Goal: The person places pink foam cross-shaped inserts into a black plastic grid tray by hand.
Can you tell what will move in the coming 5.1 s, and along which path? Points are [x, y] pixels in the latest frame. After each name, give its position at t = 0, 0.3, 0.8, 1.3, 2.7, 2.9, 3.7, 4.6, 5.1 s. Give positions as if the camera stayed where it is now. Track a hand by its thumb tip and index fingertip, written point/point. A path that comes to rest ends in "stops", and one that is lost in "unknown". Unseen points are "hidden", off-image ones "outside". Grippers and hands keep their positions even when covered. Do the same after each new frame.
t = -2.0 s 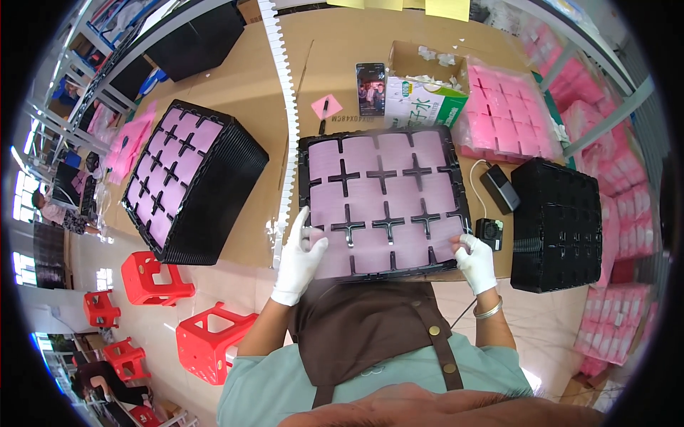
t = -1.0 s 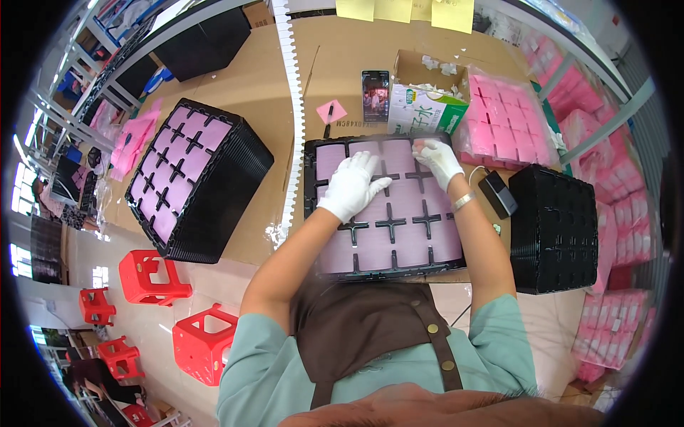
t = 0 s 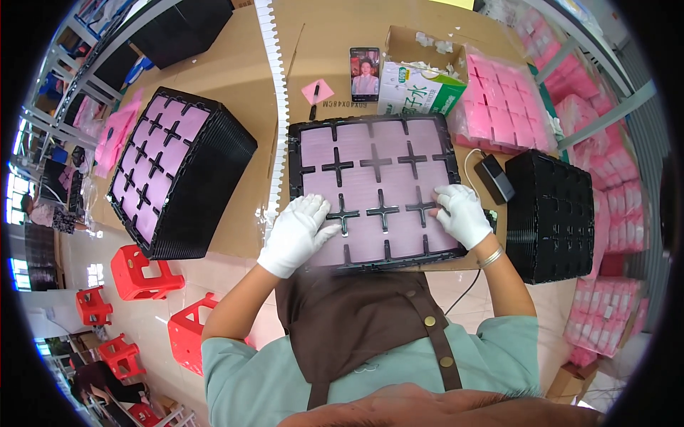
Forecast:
black plastic grid tray: [378, 189] [378, 189] [378, 189] [376, 191] [152, 162] stops
long white strip of adhesive tabs: [283, 109] [283, 109] [283, 109] [283, 109] [283, 109] [245, 106] [232, 127] [234, 109] [243, 104]
small white adhesive tab: hidden hidden hidden hidden hidden hidden [275, 233] [318, 147] [313, 148]
left hand: [337, 224]/[328, 204] [328, 231]/[321, 214] [329, 246]/[325, 212] [312, 238]/[295, 212] [136, 237]/[126, 243] [188, 232]/[163, 231] [239, 204]/[247, 196] [235, 211]/[239, 204] [255, 208]/[262, 200]
right hand: [433, 210]/[437, 197] [440, 224]/[441, 203] [448, 228]/[445, 205] [455, 214]/[461, 194] [282, 113]/[276, 107] [258, 128]/[252, 121] [278, 230]/[279, 227] [320, 147]/[325, 132] [287, 220]/[290, 218]

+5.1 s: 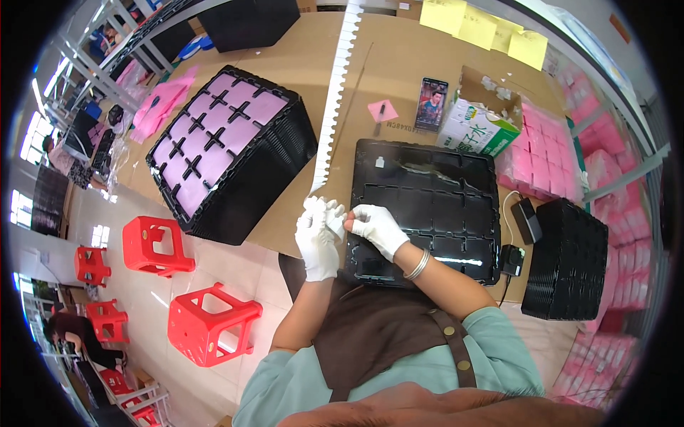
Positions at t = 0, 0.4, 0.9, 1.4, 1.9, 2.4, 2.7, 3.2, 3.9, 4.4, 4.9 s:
long white strip of adhesive tabs: [333, 105] [339, 103] [334, 113] [347, 110] [339, 109] [351, 113] [351, 116] [353, 118] [350, 110] stops
small white adhesive tab: hidden [358, 227] [375, 250] stops
small white adhesive tab: hidden hidden hidden [369, 228] [475, 176] stops
small white adhesive tab: hidden hidden hidden hidden hidden [404, 229] [424, 246] [486, 249] [493, 249] [492, 251] hidden
left hand: [318, 207]/[323, 200] [312, 205]/[313, 196] [320, 212]/[323, 204] [340, 210]/[352, 203] [335, 208]/[345, 206] [354, 215]/[363, 208] [343, 214]/[352, 209] [349, 223]/[358, 223] [349, 226]/[357, 227] stops
right hand: [343, 225]/[345, 223] [360, 226]/[365, 227] [372, 244]/[375, 234] [368, 231]/[370, 230] [476, 178]/[481, 174] [373, 231]/[376, 230] [411, 244]/[410, 248] [480, 247]/[486, 245] [485, 258]/[480, 254] [482, 258]/[481, 259] [477, 176]/[477, 175]

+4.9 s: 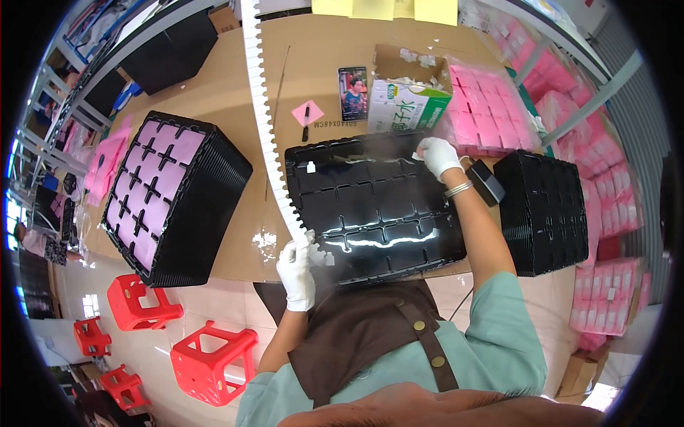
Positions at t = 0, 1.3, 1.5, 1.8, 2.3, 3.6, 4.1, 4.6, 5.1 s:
pink slotted foam sheet: hidden hidden hidden hidden hidden hidden hidden [486, 103] [471, 122]
long white strip of adhesive tabs: [263, 125] [266, 137] [263, 139] [264, 139] [264, 145] [259, 163] stops
left hand: [301, 241]/[308, 240] [314, 240]/[320, 237] [312, 239]/[320, 237] [315, 240]/[321, 236] [316, 240]/[322, 237] [294, 391]/[325, 376] [340, 418]/[360, 414] [339, 227]/[362, 243] [441, 125]/[469, 143]
right hand: [420, 152]/[421, 151] [320, 159]/[318, 158] [319, 166]/[319, 166] [320, 161]/[322, 161] [326, 167]/[329, 168] [425, 70]/[421, 69] [474, 128]/[475, 124] [473, 124]/[475, 122] [473, 173]/[472, 172]

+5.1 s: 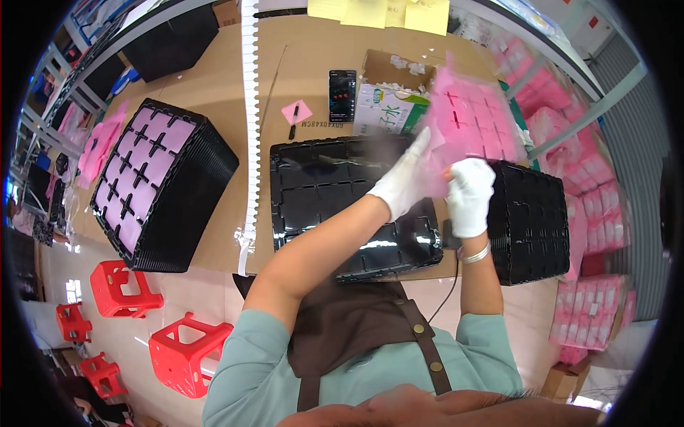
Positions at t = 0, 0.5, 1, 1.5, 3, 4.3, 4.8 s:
pink slotted foam sheet: [454, 130] [339, 171] [320, 193] [357, 207] stops
left hand: [422, 131]/[451, 150] [291, 186]/[295, 184] [289, 224]/[276, 216] [307, 242]/[288, 225] [330, 183]/[314, 160] [314, 256]/[308, 226] [293, 244]/[273, 225]
right hand: [452, 179]/[450, 178] [407, 165]/[396, 156] [384, 180]/[399, 174] [428, 231]/[429, 233] [385, 152]/[386, 145] [423, 241]/[417, 216] [438, 215]/[446, 204]

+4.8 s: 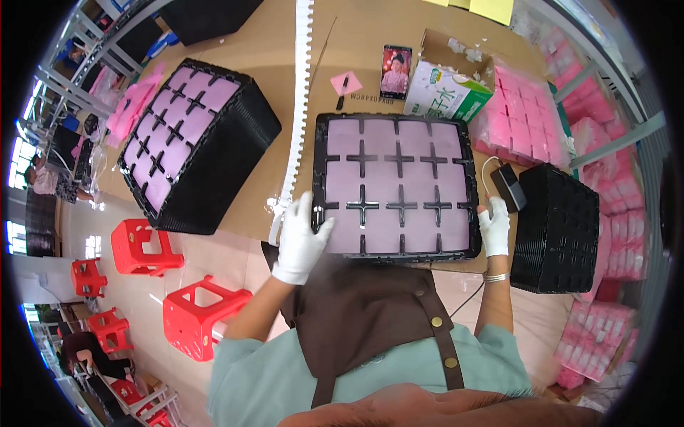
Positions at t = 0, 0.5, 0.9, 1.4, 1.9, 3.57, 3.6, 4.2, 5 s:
black plastic grid tray: [399, 185] [377, 171] [161, 141] [170, 131] stops
pink slotted foam sheet: [399, 183] [377, 169] [160, 139] [169, 129] stops
long white strip of adhesive tabs: [299, 117] [299, 117] [299, 117] [299, 117] [299, 117] [272, 91] [272, 90] [277, 93] [276, 104]
small white adhesive tab: hidden hidden hidden hidden hidden [321, 173] [324, 168] [328, 147] [345, 138]
left hand: [329, 219]/[310, 197] [285, 237]/[272, 218] [139, 214]/[130, 206] [134, 206]/[119, 216] [186, 225]/[200, 178] [273, 179]/[274, 179] [271, 180]/[273, 180] [280, 182]/[278, 184] [283, 188]/[284, 187]
right hand: [479, 208]/[488, 197] [505, 209]/[487, 194] [399, 212]/[396, 205] [364, 213]/[365, 206] [274, 288]/[288, 283] [328, 175]/[332, 173] [330, 167]/[334, 166] [326, 152]/[332, 140] [353, 220]/[356, 213]

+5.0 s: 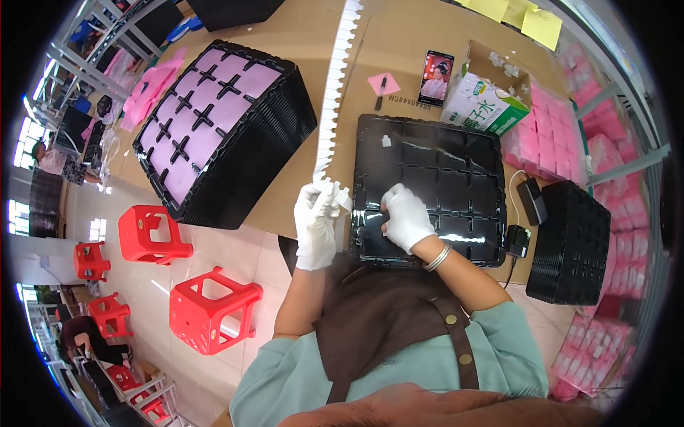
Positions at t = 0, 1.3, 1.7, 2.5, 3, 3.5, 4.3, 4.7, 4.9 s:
long white strip of adhesive tabs: [332, 100] [345, 91] [336, 92] [341, 95] [341, 95] [343, 97] [343, 94] [352, 102] [348, 105]
small white adhesive tab: hidden [483, 155] [483, 155] [483, 155] [483, 155] [483, 155] [480, 151] [488, 154] [418, 149]
small white adhesive tab: hidden hidden [399, 208] [478, 232] [479, 234] [486, 232] hidden hidden hidden
left hand: [326, 187]/[326, 186] [368, 180]/[372, 180] [366, 186]/[370, 187] [363, 212]/[363, 207] [363, 214]/[364, 209] [365, 215]/[365, 208] [373, 220]/[373, 218] stops
right hand: [387, 223]/[391, 216] [436, 161]/[443, 151] [411, 207]/[412, 204] [490, 234]/[486, 228] [482, 232]/[486, 233] [493, 228]/[492, 230] [476, 153]/[477, 153] [488, 151]/[489, 151] [422, 145]/[420, 146]

